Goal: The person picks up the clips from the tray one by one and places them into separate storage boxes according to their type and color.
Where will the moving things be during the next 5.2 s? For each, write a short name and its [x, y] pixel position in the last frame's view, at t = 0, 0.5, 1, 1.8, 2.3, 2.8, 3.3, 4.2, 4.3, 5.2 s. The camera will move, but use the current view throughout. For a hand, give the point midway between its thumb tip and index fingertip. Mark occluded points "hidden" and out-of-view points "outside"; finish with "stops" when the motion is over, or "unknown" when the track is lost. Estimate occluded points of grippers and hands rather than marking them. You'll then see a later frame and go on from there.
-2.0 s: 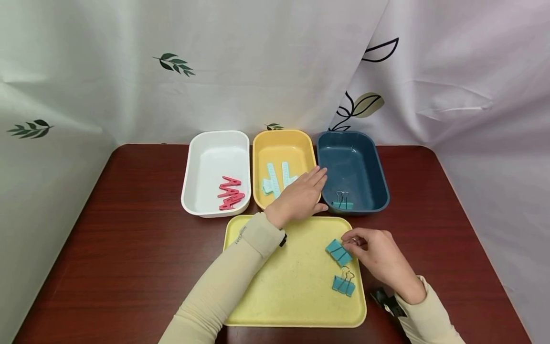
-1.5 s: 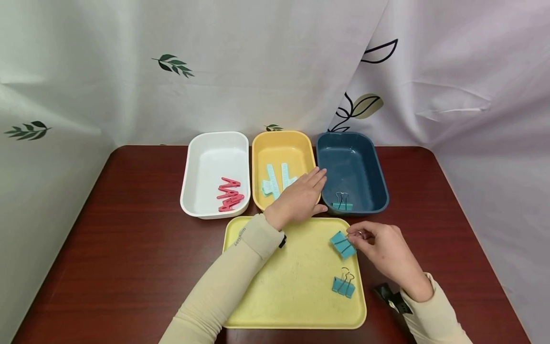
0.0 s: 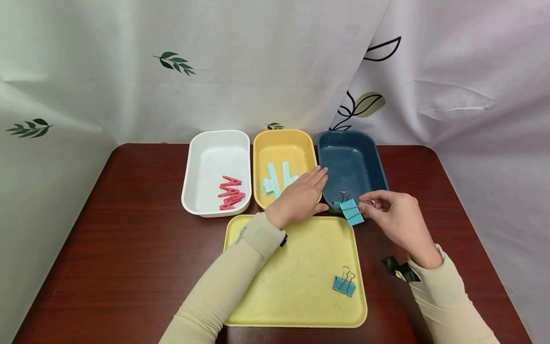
teal binder clip: [352, 212] [351, 197] [353, 184] [348, 167] [343, 160] [338, 162] [332, 169] stops
right hand: [358, 204] [358, 187] [360, 175] [355, 157] [349, 151] [343, 154] [336, 160] [345, 152] [347, 150] [351, 162]

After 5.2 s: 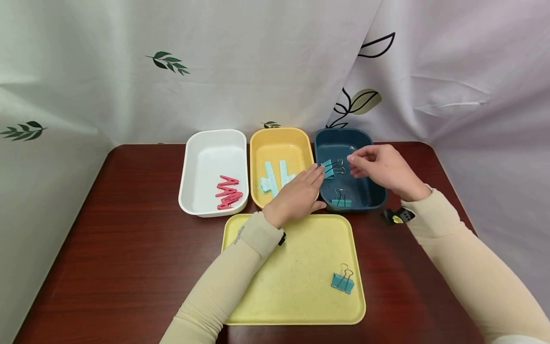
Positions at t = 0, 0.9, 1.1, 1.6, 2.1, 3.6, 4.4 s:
right hand: [347, 160] [344, 209] [345, 221] [343, 246] [339, 263] [337, 285] [338, 279]

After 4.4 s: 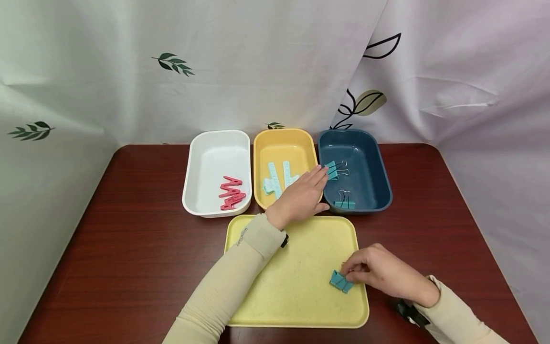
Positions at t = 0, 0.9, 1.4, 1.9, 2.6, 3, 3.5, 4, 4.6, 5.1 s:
teal binder clip: [341, 281] [341, 254] [348, 234] [355, 215] [362, 192] [362, 181] [360, 173] [358, 164] [352, 167] [351, 169]
right hand: [341, 281] [348, 254] [357, 232] [365, 213] [371, 189] [372, 178] [368, 168] [363, 159] [357, 160] [356, 162]

